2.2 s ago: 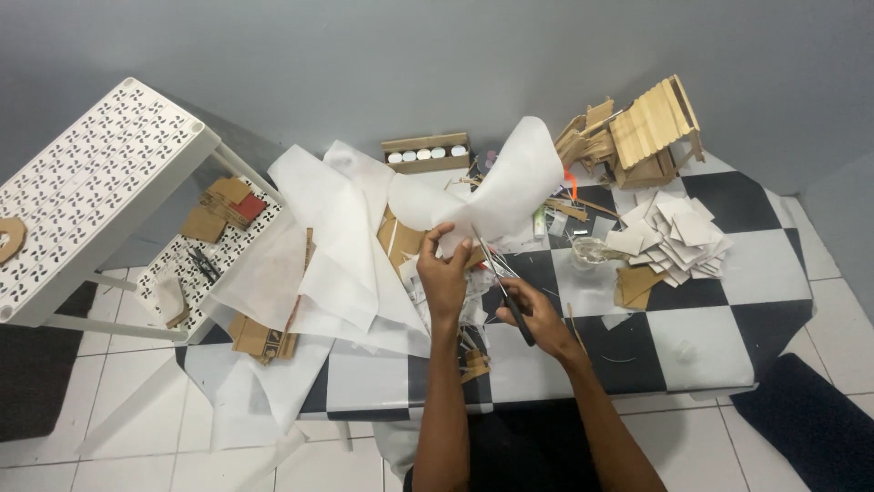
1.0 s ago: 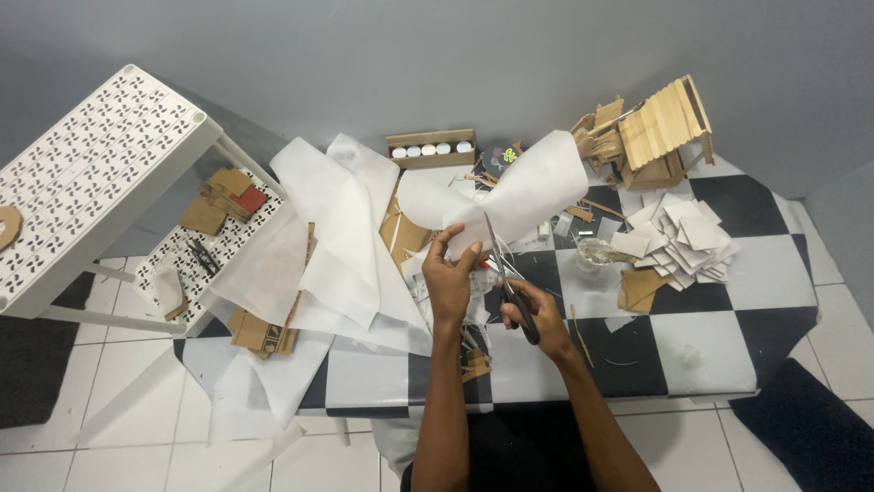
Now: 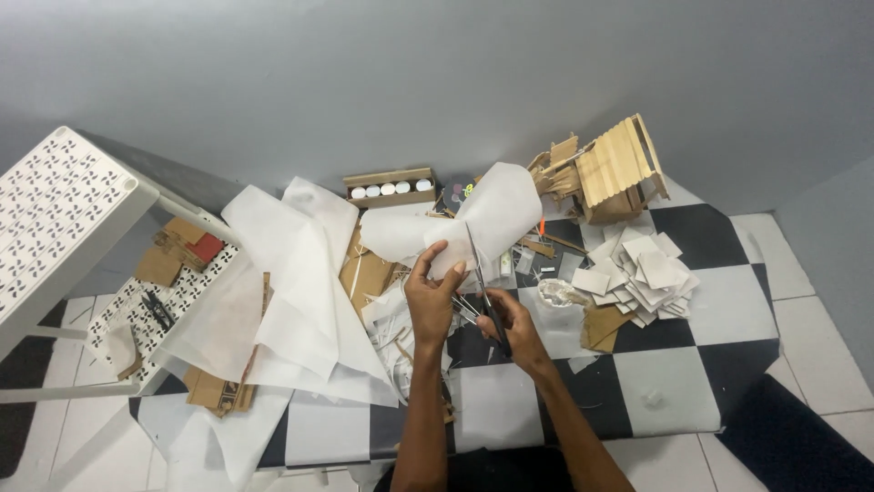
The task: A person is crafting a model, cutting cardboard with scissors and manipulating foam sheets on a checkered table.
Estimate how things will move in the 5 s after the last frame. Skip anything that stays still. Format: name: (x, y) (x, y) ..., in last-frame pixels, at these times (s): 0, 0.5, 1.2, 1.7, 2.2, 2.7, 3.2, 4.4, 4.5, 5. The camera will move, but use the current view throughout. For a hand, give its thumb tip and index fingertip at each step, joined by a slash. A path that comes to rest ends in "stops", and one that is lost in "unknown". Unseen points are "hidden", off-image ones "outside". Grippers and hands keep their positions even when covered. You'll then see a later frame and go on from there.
black-handled scissors: (488, 298) (476, 305) (464, 319) (460, 326) (466, 326) (493, 342) (487, 318) (483, 320) stops
curled white foam sheet: (472, 224) (464, 226) (453, 242) (447, 245) (453, 246) (449, 246) (455, 274) (459, 276) stops
foam-covered cardboard square with red print: (452, 258) (441, 273) (426, 293) (420, 294) (425, 292) (396, 288) (403, 297) (410, 301) stops
left hand: (461, 266)/(442, 243) (449, 279)/(430, 255) (436, 302)/(420, 275) (428, 301)/(413, 274) (435, 304)/(419, 275) (404, 302)/(401, 265) (403, 308)/(410, 271) (412, 314)/(422, 287) (421, 317)/(432, 292) (420, 317)/(432, 289)
right hand: (474, 319)/(476, 295) (463, 329)/(464, 309) (452, 344)/(454, 320) (448, 348)/(451, 326) (452, 350)/(456, 326) (492, 370)/(484, 343) (488, 346)/(476, 314) (482, 347)/(471, 318) stops

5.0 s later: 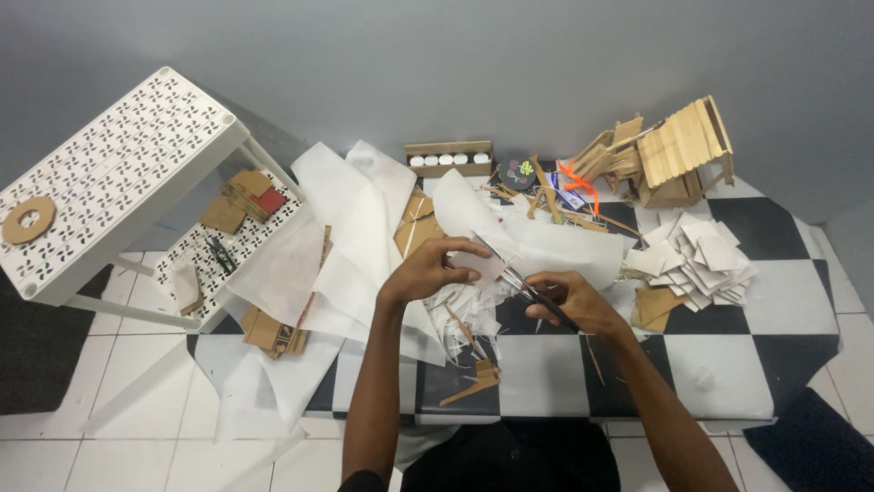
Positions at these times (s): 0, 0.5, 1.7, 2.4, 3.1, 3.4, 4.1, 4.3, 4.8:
foam-covered cardboard square with red print: (472, 264) (468, 265) (477, 246) (446, 204) (475, 259) (474, 254) (474, 258) stops
left hand: (478, 277)/(493, 251) (469, 277)/(478, 251) (484, 252)/(474, 228) (453, 212)/(442, 188) (487, 267)/(474, 243) (485, 262)/(472, 241) (488, 264)/(473, 242) (487, 263)/(474, 242) (487, 270)/(477, 251)
right hand: (526, 315)/(518, 292) (514, 301)/(514, 280) (507, 270)/(511, 261) (521, 277)/(525, 289) (535, 264)/(514, 265) (525, 270)/(512, 249) (516, 273)/(506, 250) (514, 274)/(505, 251) (510, 276)/(504, 258)

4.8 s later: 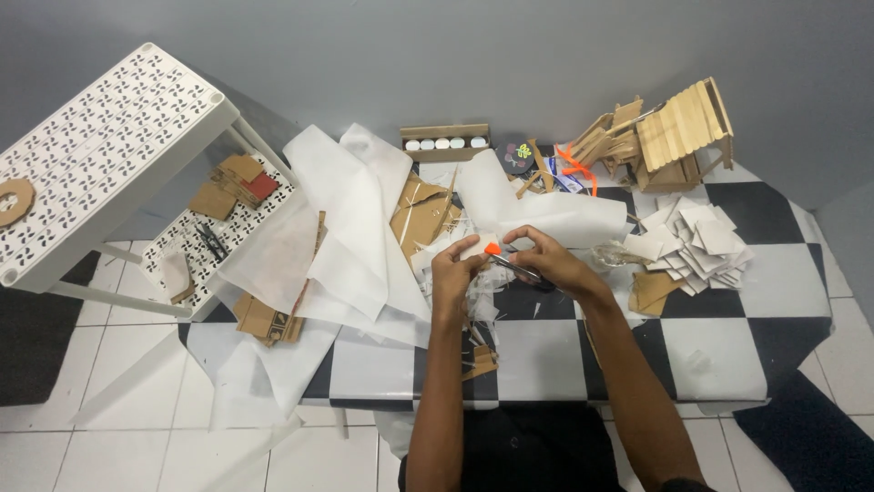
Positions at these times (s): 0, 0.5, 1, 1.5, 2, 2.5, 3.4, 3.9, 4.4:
foam-covered cardboard square with red print: (475, 250) (474, 250) (463, 236) (452, 233) (452, 234) (463, 239) (469, 249) stops
left hand: (488, 256)/(477, 236) (488, 256)/(477, 236) (467, 244)/(444, 231) (457, 237)/(431, 237) (463, 243)/(449, 230) (478, 249)/(461, 231) (485, 257)/(472, 237) (472, 245)/(471, 235) (474, 240)/(472, 236)
right hand: (511, 261)/(504, 243) (511, 259)/(505, 240) (514, 253)/(508, 239) (515, 257)/(506, 245) (516, 239)/(508, 233) (504, 251)/(496, 254) (508, 254)/(504, 262) stops

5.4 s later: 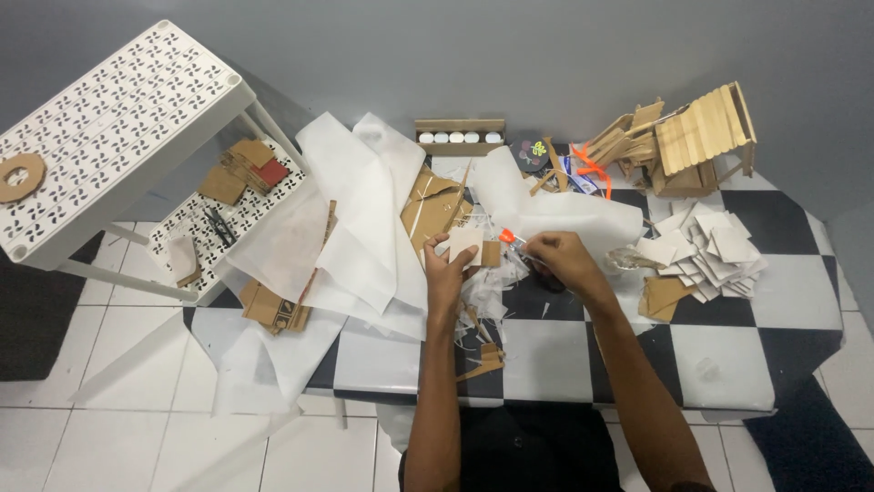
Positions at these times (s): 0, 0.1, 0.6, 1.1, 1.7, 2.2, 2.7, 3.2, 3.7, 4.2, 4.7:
orange and silver stapler: (520, 245) (520, 245) (510, 249) (511, 249) (512, 252) (517, 254) (514, 252) (514, 253) (512, 258) (510, 260) (524, 245)
left hand: (476, 247)/(447, 236) (481, 250)/(453, 236) (483, 250)/(464, 231) (486, 249)/(468, 229) (488, 252)/(472, 234) (484, 256)/(468, 238) (485, 254)/(464, 239) (484, 254)/(469, 234) (489, 255)/(476, 238) (495, 245)/(472, 237) (478, 248)/(451, 232)

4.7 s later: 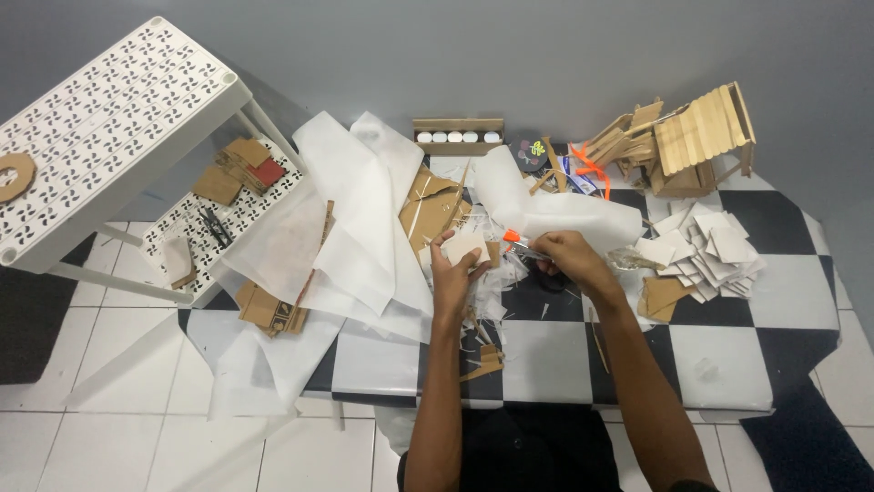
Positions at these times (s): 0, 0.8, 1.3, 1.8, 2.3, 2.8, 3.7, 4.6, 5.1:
foam-covered cardboard square with red print: (464, 249) (476, 248) (477, 248) (481, 256) (480, 256) (481, 256) (479, 257) stops
left hand: (477, 247)/(450, 231) (488, 252)/(465, 228) (491, 255)/(471, 230) (494, 261)/(476, 238) (494, 261)/(477, 238) (494, 261)/(477, 240) (493, 259)/(483, 246) (481, 247)/(472, 238) (492, 241)/(455, 238)
right hand: (533, 246)/(533, 260) (521, 244)/(515, 251) (519, 247)/(518, 259) (524, 249)/(524, 263) (519, 248)/(522, 263) (522, 249)/(523, 261) (519, 248)/(520, 261) (516, 245)/(517, 257) (510, 246)/(510, 253)

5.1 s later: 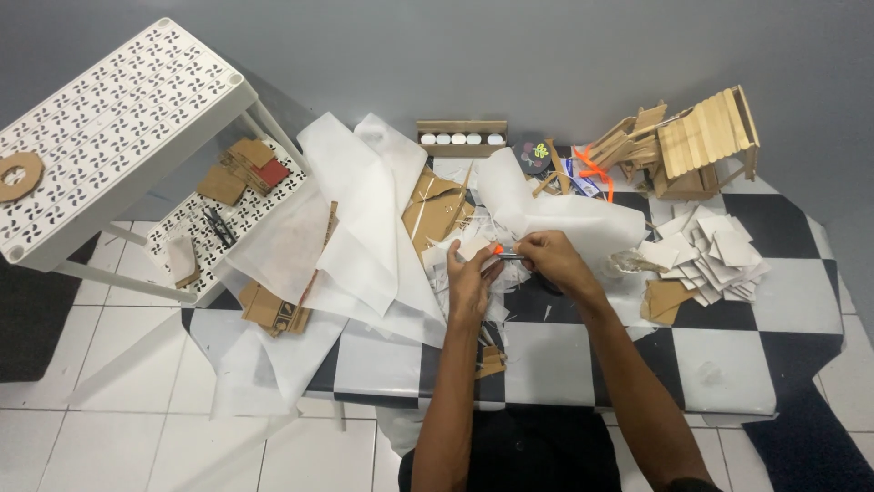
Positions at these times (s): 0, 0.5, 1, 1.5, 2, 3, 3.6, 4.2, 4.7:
black-handled scissors: (549, 284) (546, 279) (544, 274) (541, 269) (529, 272) (513, 277) (516, 280) (518, 277) (518, 270)
foam-covered cardboard square with red print: (477, 253) (460, 249) (498, 251) (459, 205) (453, 172) (479, 227) (482, 231) stops
orange and silver stapler: (509, 251) (502, 278) (503, 284) (503, 284) (503, 284) hidden hidden hidden hidden
left hand: (495, 242)/(458, 239) (468, 241)/(465, 236) (491, 272)/(448, 231) (472, 200)/(461, 192) (471, 175)/(462, 172) (499, 233)/(486, 223) (504, 237)/(491, 229) stops
right hand: (512, 247)/(512, 254) (512, 282)/(504, 267) (494, 249)/(493, 245) (551, 274)/(550, 259) (541, 296)/(528, 262) (498, 302)/(501, 272) (502, 303)/(503, 276) (500, 302)/(506, 279) (501, 290)/(506, 273)

